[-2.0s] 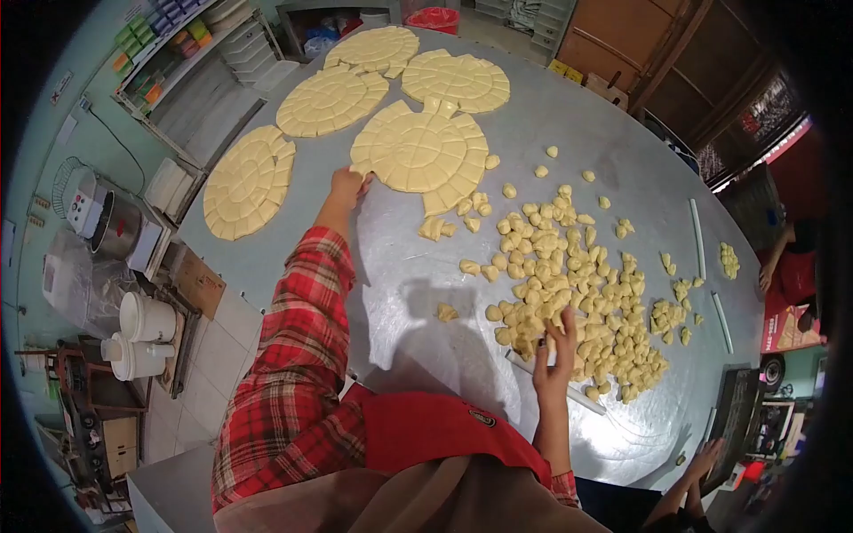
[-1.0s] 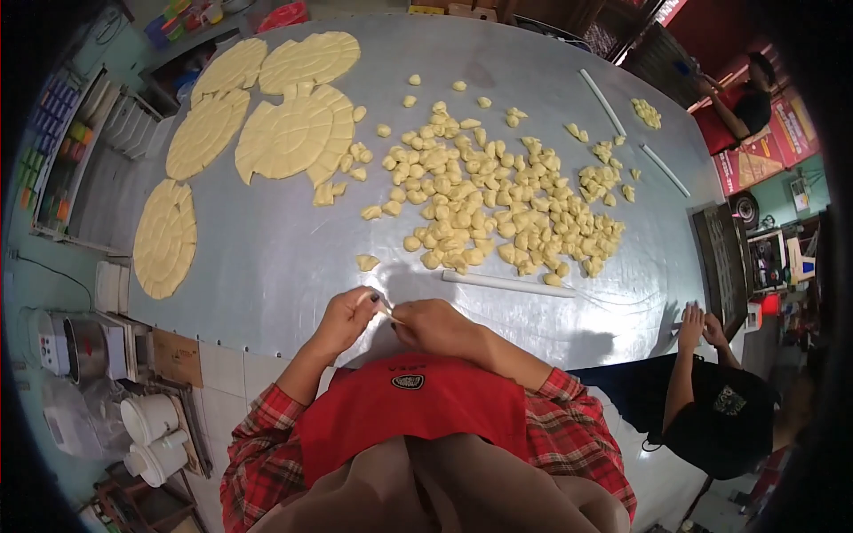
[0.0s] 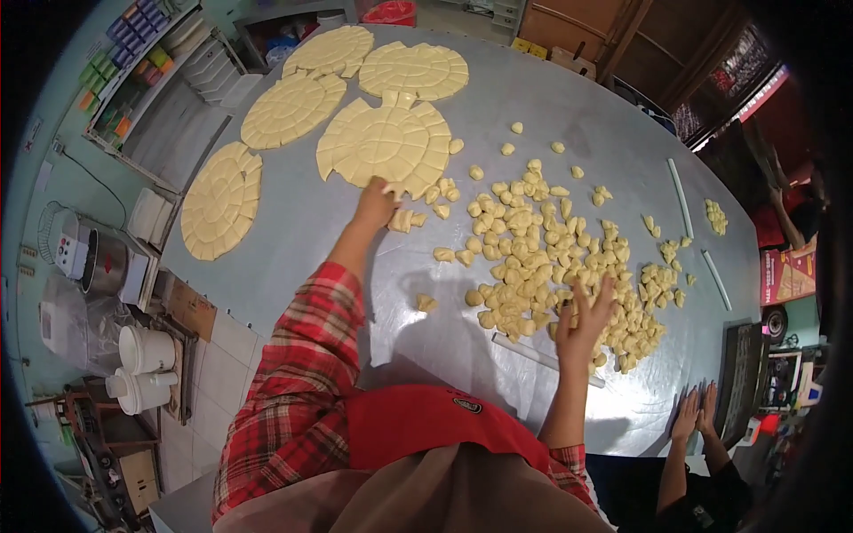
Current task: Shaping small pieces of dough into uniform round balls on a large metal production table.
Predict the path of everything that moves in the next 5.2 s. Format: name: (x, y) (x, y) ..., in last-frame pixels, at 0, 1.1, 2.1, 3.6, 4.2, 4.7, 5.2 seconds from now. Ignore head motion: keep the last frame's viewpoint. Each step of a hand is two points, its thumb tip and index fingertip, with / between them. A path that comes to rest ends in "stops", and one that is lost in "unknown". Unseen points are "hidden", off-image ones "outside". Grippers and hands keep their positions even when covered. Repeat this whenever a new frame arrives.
small dough piece: (395, 192) (496, 332) hidden hidden hidden hidden hidden
small dough piece: (403, 220) (403, 220) (361, 222) (454, 369) (531, 345) hidden hidden
small dough piece: hidden hidden hidden hidden (414, 191) (416, 180) (435, 321)
left hand: (391, 192)/(388, 186) (468, 335)/(483, 304) (355, 223)/(362, 218) (450, 368)/(453, 374) (467, 322)/(479, 300) (416, 178)/(409, 174) (423, 311)/(433, 315)
right hand: (574, 306)/(579, 279) (502, 330)/(493, 319) (637, 253)/(644, 240) (465, 388)/(464, 373) (558, 331)/(537, 330) (618, 329)/(643, 311) (469, 347)/(455, 323)

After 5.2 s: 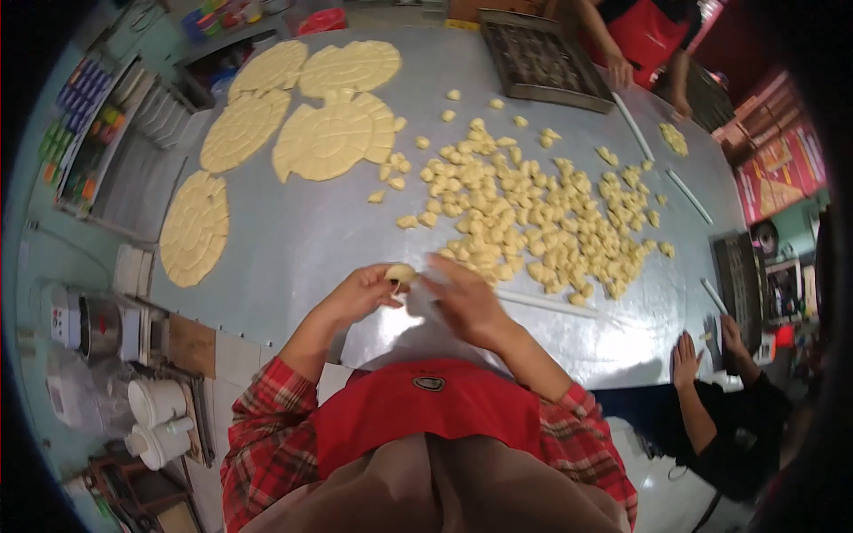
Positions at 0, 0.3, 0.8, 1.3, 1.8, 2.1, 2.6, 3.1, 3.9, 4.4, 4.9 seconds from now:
small dough piece: (399, 274) (486, 271) (592, 266) (653, 263) hidden hidden hidden hidden hidden hidden hidden
small dough piece: hidden hidden hidden (280, 165) (274, 172) (278, 179) (286, 233) (386, 340) (493, 346) hidden hidden
left hand: (393, 278)/(404, 280) (398, 331)/(402, 342) (407, 299)/(413, 276) (406, 274)/(398, 259) (275, 174)/(262, 174) (281, 166)/(273, 171) (289, 236)/(297, 243) (399, 344)/(402, 345) (371, 309)/(380, 297) (357, 306)/(357, 290) (332, 211)/(332, 206)
right hand: (444, 300)/(424, 278) (401, 341)/(395, 311) (453, 332)/(452, 330) (653, 272)/(661, 258) (620, 297)/(630, 282) (599, 281)/(605, 262) (507, 292)/(493, 277) (409, 344)/(387, 325) (481, 350)/(479, 337) (492, 359)/(483, 344) (604, 268)/(603, 262)

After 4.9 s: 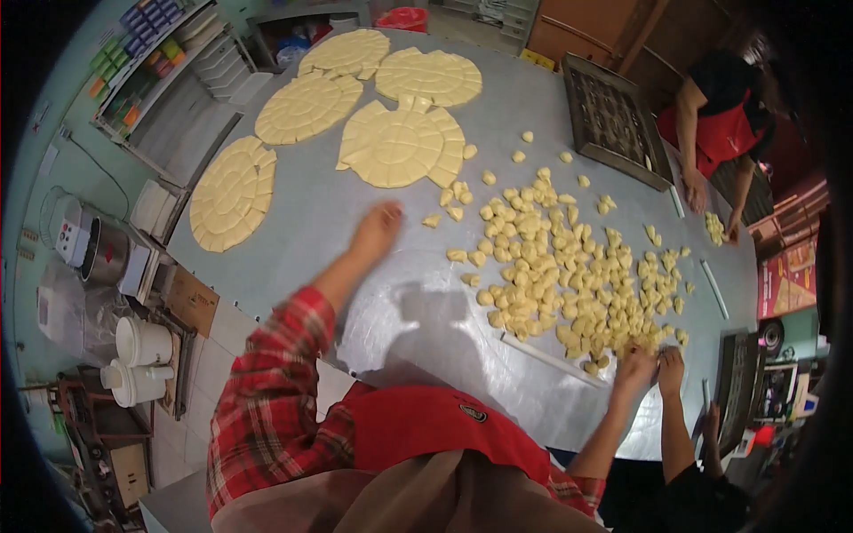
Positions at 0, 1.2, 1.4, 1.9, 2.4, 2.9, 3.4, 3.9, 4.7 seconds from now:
small dough piece: (346, 161) (317, 193) hidden hidden hidden hidden hidden hidden hidden
small dough piece: hidden hidden hidden (356, 127) (356, 127) (356, 127) (371, 128) (336, 194) hidden
left hand: (395, 217)/(396, 212) (314, 207)/(323, 207) (334, 285)/(335, 297) (333, 303)/(350, 289) (336, 293)/(345, 281) (360, 155)/(357, 148) (378, 130)/(377, 127) (342, 205)/(352, 202) (367, 323)/(384, 296)
right hand: (630, 351)/(630, 343) (381, 302)/(378, 272) (325, 295)/(321, 264) (428, 370)/(433, 345) (432, 374)/(430, 352) (581, 332)/(591, 318) (437, 322)/(433, 304) (388, 302)/(383, 272) (410, 377)/(422, 348)

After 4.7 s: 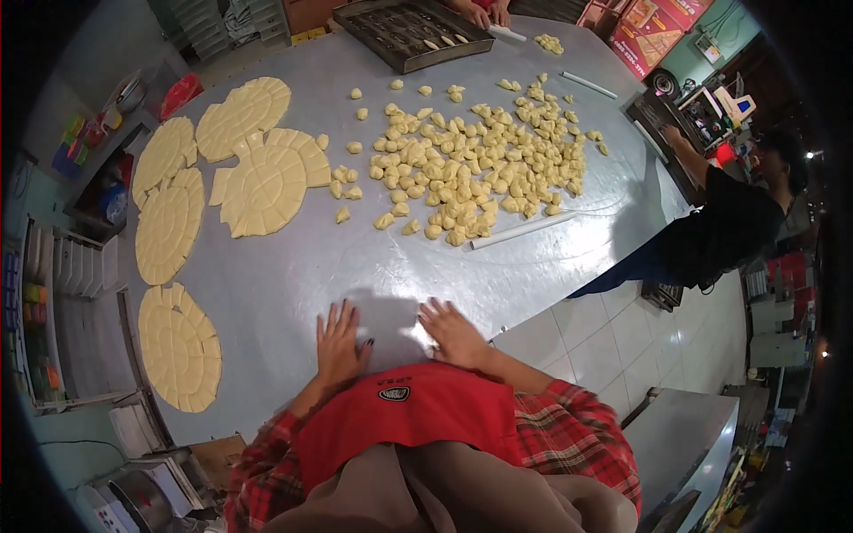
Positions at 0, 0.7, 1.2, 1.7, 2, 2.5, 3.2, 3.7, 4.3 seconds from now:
small dough piece: (220, 187) (220, 187) (234, 177) (182, 239) (251, 262) (426, 311) hidden hidden hidden
left hand: (364, 341)/(355, 310) (376, 287)/(379, 281) (234, 187)/(226, 193) (185, 245)/(186, 255) (329, 330)/(334, 330) (323, 338)/(326, 324) (359, 308)/(356, 300) (223, 177)/(226, 163) (310, 284)/(319, 284)
right hand: (434, 344)/(420, 316) (416, 263)/(409, 255) (409, 253)/(394, 241) (378, 314)/(362, 295) (339, 339)/(318, 316) (434, 318)/(427, 306) (395, 317)/(384, 301) (442, 192)/(428, 165) (327, 289)/(300, 265)

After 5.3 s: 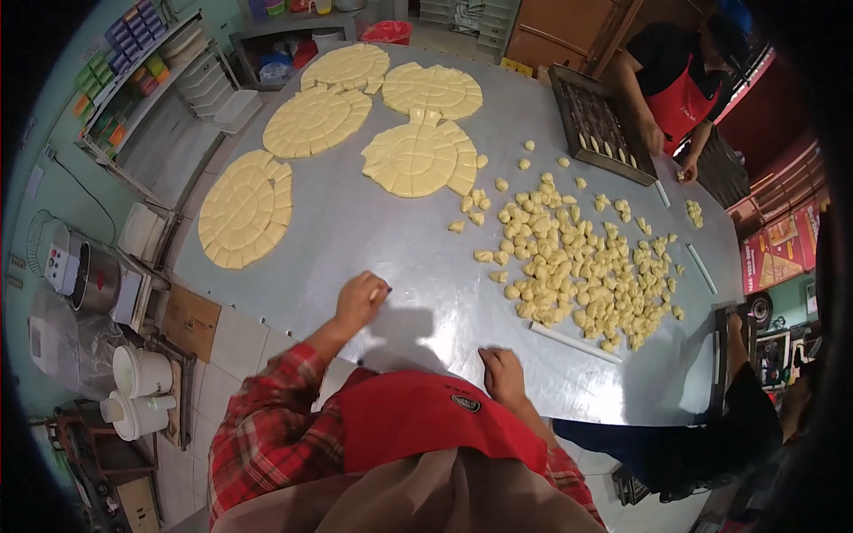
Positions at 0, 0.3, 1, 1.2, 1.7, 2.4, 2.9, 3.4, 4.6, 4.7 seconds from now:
small dough piece: hidden (379, 146) (388, 143) (386, 147) (329, 137) (287, 191) (341, 268) (406, 300) (403, 309) (407, 298)
small dough piece: hidden hidden hidden hidden (328, 166) (296, 183) stops
left hand: (395, 290)/(393, 285) (441, 282)/(440, 280) (395, 155)/(378, 154) (394, 163)/(387, 160) (326, 141)/(320, 144) (284, 204)/(297, 208) (349, 281)/(360, 284) (414, 299)/(411, 315) (386, 255)/(387, 224) (340, 211)/(349, 187)
right hand: (486, 357)/(481, 342) (490, 308)/(488, 297) (433, 219)/(427, 204) (394, 188)/(393, 172) (383, 189)/(389, 170) (338, 208)/(331, 180) (366, 272)/(358, 257) (419, 313)/(417, 305) (414, 324)/(414, 309) (426, 309)/(428, 302)

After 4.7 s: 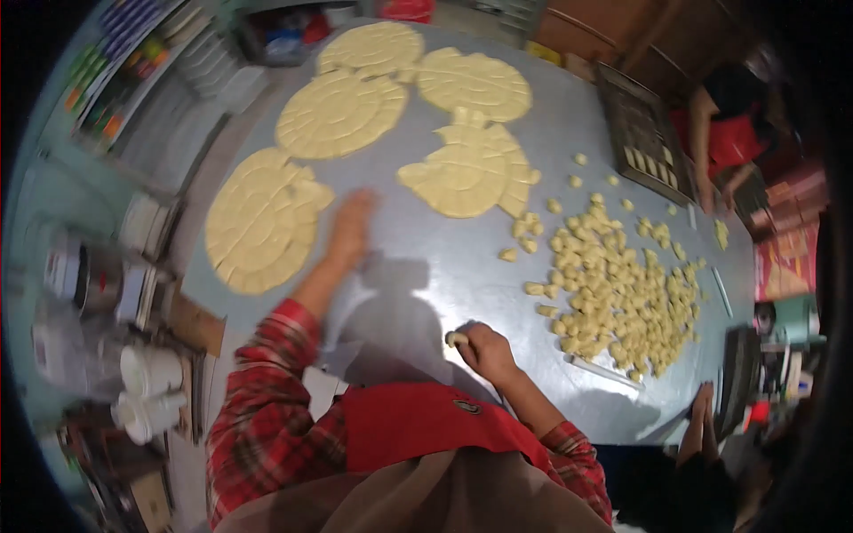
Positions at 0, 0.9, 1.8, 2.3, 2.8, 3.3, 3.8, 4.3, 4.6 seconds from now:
dough wedge: (412, 175) (412, 175) (412, 175) (412, 175) (412, 175) (408, 175) (288, 186) (438, 305) (437, 317)
left hand: (372, 228)/(382, 201) (448, 338)/(448, 345) (444, 295)/(455, 270) (450, 315)/(453, 302) (420, 201)/(413, 176) (410, 172)/(406, 169) (306, 180)/(302, 174) (428, 289)/(439, 277) (432, 318)/(440, 304)
right hand: (468, 340)/(470, 332) (453, 349)/(452, 322) (489, 342)/(495, 318) (485, 354)/(487, 332) (600, 299)/(609, 274) (474, 349)/(476, 329) (478, 345)/(478, 326) (457, 330)/(469, 302) (518, 380)/(524, 358)

